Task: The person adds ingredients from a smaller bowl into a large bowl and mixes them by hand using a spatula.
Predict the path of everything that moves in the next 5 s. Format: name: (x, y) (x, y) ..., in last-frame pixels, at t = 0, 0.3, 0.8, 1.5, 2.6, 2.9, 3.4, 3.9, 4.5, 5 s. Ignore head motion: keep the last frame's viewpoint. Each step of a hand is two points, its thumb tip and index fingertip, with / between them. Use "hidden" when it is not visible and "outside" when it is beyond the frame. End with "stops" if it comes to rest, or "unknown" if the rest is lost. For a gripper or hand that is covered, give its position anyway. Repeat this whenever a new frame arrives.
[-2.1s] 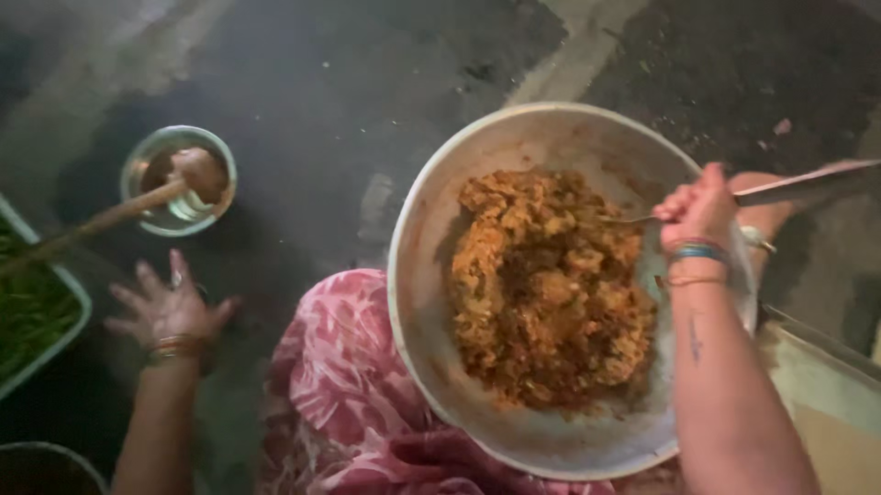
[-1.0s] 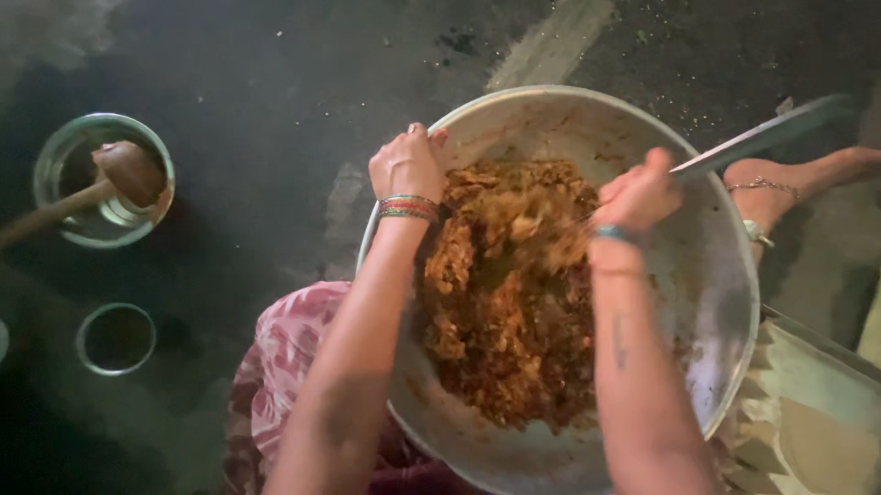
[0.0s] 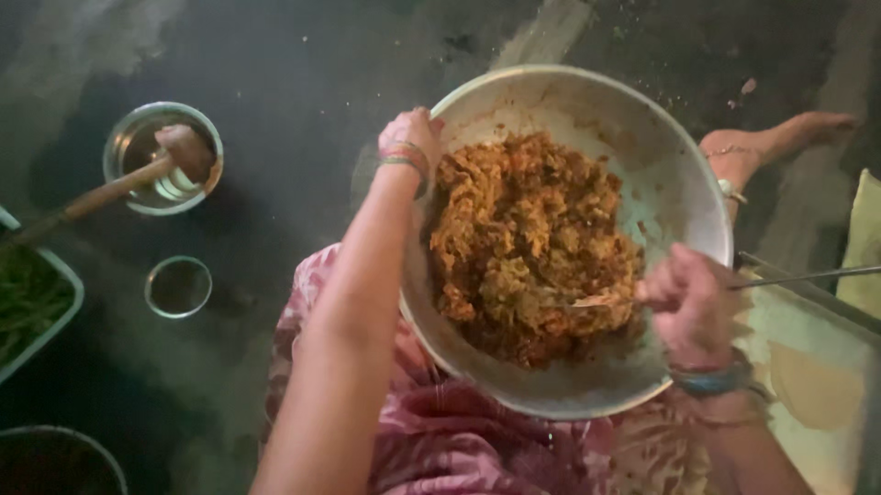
large metal mixing bowl: (564, 241) (556, 258) (559, 266) (544, 256) stops
long metal spatula: (709, 287) (581, 217) (676, 131) (560, 293) (551, 251) (590, 282) (647, 96) (559, 214) (647, 222) (590, 104)
left hand: (441, 124)/(429, 128) (420, 152)/(404, 156) (397, 204)/(384, 214) (602, 208)/(603, 269) (701, 136)/(645, 218) (716, 217)/(687, 247) outside/(761, 18) (648, 97)/(623, 156) (715, 90)/(718, 125) outside/(623, 23)
right hand: (675, 246)/(688, 285) (553, 211)/(557, 235) (638, 110)/(640, 119) (513, 294)/(523, 280) (497, 236)/(499, 234) (514, 281)/(535, 262) (569, 120)/(606, 84) (522, 251)/(531, 230) (619, 225)/(627, 206) (563, 115)/(557, 124)

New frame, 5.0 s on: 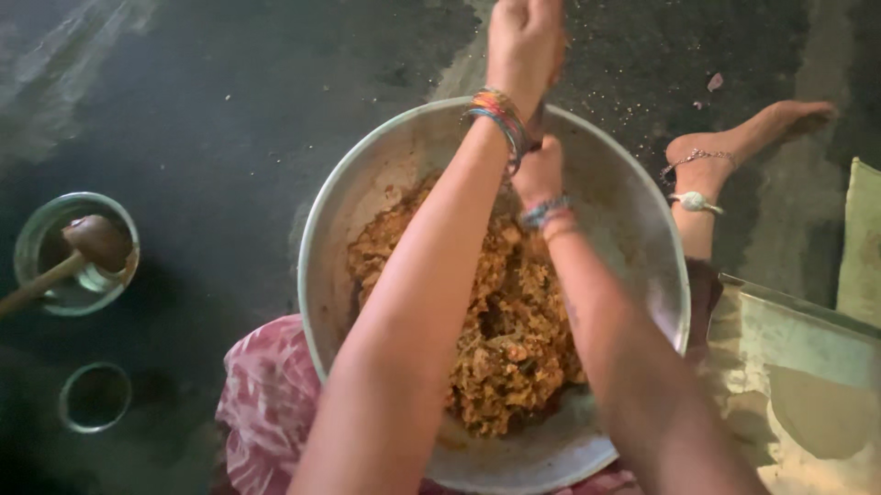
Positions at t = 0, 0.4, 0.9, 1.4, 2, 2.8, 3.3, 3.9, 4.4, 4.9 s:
large metal mixing bowl: (493, 294) (493, 294) (493, 294) (493, 294) (493, 294) (518, 296) (517, 293) (514, 281) (525, 291) (524, 295)
long metal spatula: (534, 124) (546, 248) (585, 279) (572, 172) (706, 364) (558, 97) (623, 257) (671, 371) (607, 165) (562, 90)
left hand: outside/(552, 38) (592, 96)/(598, 151) (633, 132)/(632, 183) (609, 16)/(608, 75) (562, 101)/(574, 77) (391, 138)/(380, 159) (397, 135)/(388, 148) (371, 150)/(363, 165) (371, 163)/(357, 174) (370, 162)/(361, 176)
right hand: (512, 134)/(507, 143) (508, 281)/(505, 270) (547, 294)/(554, 290) (549, 165)/(553, 179) (721, 367)/(648, 368) (566, 71)/(538, 106) (633, 225)/(615, 260) (728, 364)/(642, 391) (630, 155)/(593, 192) (571, 85)/(540, 123)

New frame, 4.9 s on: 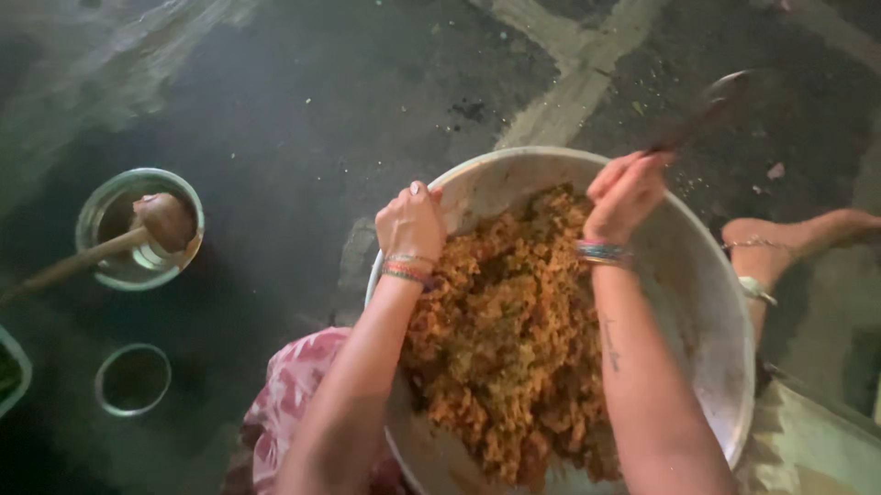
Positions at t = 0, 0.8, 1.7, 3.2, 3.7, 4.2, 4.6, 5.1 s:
large metal mixing bowl: (559, 344) (550, 326) (567, 346) (577, 347) (570, 341) (567, 326) (576, 343) (580, 345)
long metal spatula: (650, 158) (808, 444) (683, 178) (689, 186) (582, 260) (690, 387) (611, 184) (548, 187)
left hand: (437, 189)/(424, 200) (434, 186)/(426, 194) (424, 205)/(412, 214) (429, 207)/(419, 213) (433, 200)/(423, 205) (432, 196)/(425, 199) (428, 207)/(421, 210) (430, 211)/(421, 213)
right hand: (662, 156)/(618, 184) (880, 455)/(762, 473) (721, 178)/(662, 196) (753, 179)/(681, 198) (593, 267)/(552, 298) (734, 383)/(666, 423) (627, 185)/(586, 201) (553, 193)/(521, 220)

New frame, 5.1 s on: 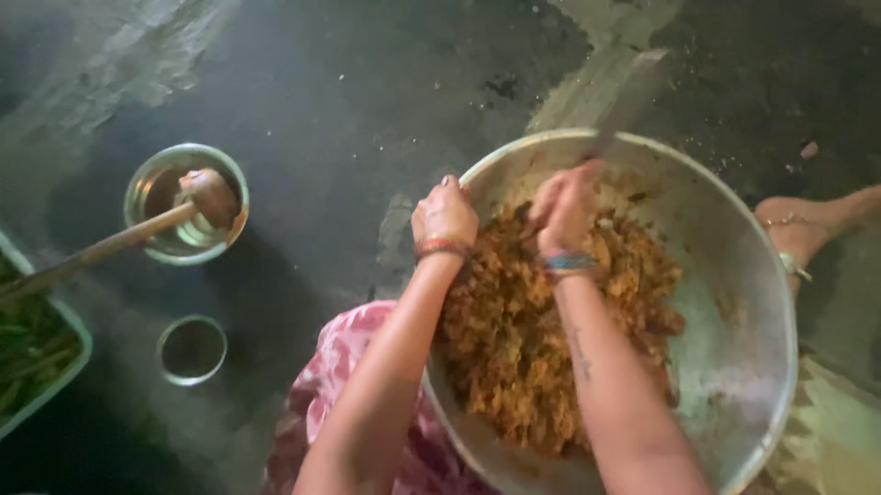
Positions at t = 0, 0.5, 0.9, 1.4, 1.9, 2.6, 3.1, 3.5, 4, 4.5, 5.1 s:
large metal mixing bowl: (607, 323) (601, 310) (602, 322) (606, 321) (604, 320) (591, 318) (594, 316) (593, 311) (583, 321) (593, 311) (593, 304)
long metal spatula: (585, 165) (738, 351) (587, 228) (729, 193) (559, 284) (649, 212) (586, 171) (704, 310) (621, 275) (695, 137) (785, 348)
left hand: (463, 189)/(454, 191) (465, 184)/(456, 181) (459, 192)/(450, 194) (456, 196)/(448, 204) (461, 189)/(452, 190) (428, 247)/(417, 241) (417, 273)/(402, 269) (442, 220)/(418, 208) (424, 230)/(414, 216) (420, 330)/(403, 301) (442, 266)/(420, 254)
right hand: (590, 171)/(556, 198) (821, 323)/(743, 373) (603, 234)/(567, 256) (783, 193)/(725, 184) (567, 278)/(555, 324) (670, 213)/(628, 238) (589, 176)/(558, 202) (696, 297)/(660, 342) (632, 280)/(598, 311) (718, 128)/(672, 164) (833, 353)/(737, 369)

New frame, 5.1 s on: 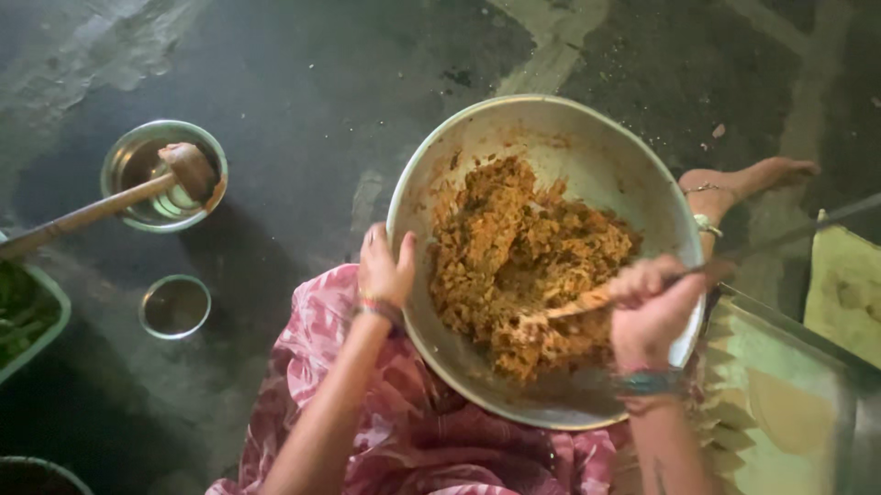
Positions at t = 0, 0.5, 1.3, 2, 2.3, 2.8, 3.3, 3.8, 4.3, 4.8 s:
long metal spatula: (695, 271) (563, 209) (468, 140) (530, 262) (610, 154) (510, 153) (644, 292) (588, 134) (465, 239) (642, 291)
left hand: (410, 235)/(389, 228) (406, 198)/(400, 185) (405, 181)/(398, 189) (402, 183)/(398, 191) (401, 190)/(397, 196) (400, 185)/(396, 193) (400, 190)/(391, 200) (389, 287)/(376, 266) (390, 265)/(378, 244) (418, 180)/(403, 157)
right hand: (729, 270)/(661, 294) (571, 209)/(542, 240) (475, 153)/(454, 186) (538, 266)/(519, 301) (625, 157)/(585, 172) (519, 154)/(492, 191) (689, 273)/(640, 308) (602, 130)/(567, 162) (469, 233)/(459, 250) (660, 283)/(625, 321)

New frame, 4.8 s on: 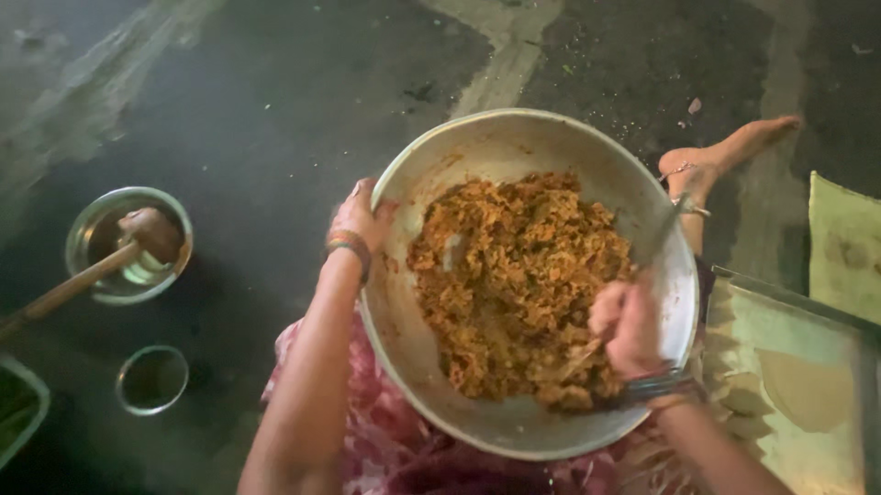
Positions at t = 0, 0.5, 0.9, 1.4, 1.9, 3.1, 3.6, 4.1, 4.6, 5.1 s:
long metal spatula: (633, 286) (580, 93) (454, 219) (597, 321) (646, 103) (624, 239) (722, 152) (573, 208) (591, 250) (675, 126)
left hand: (391, 202)/(374, 181) (381, 216)/(366, 206) (383, 204)/(374, 204) (383, 213)/(374, 209) (371, 247)/(360, 239) (371, 245)/(359, 243) (365, 255)/(349, 252) (373, 240)/(359, 238) (375, 239)/(361, 239) (376, 252)/(361, 245)
right hand: (650, 276)/(620, 319) (591, 93)/(553, 128) (457, 227)/(450, 257) (611, 302)/(577, 340) (645, 106)/(600, 135) (635, 233)/(610, 262) (775, 133)/(722, 144) (575, 196)/(547, 230) (604, 246)/(564, 278) (709, 120)/(658, 130)

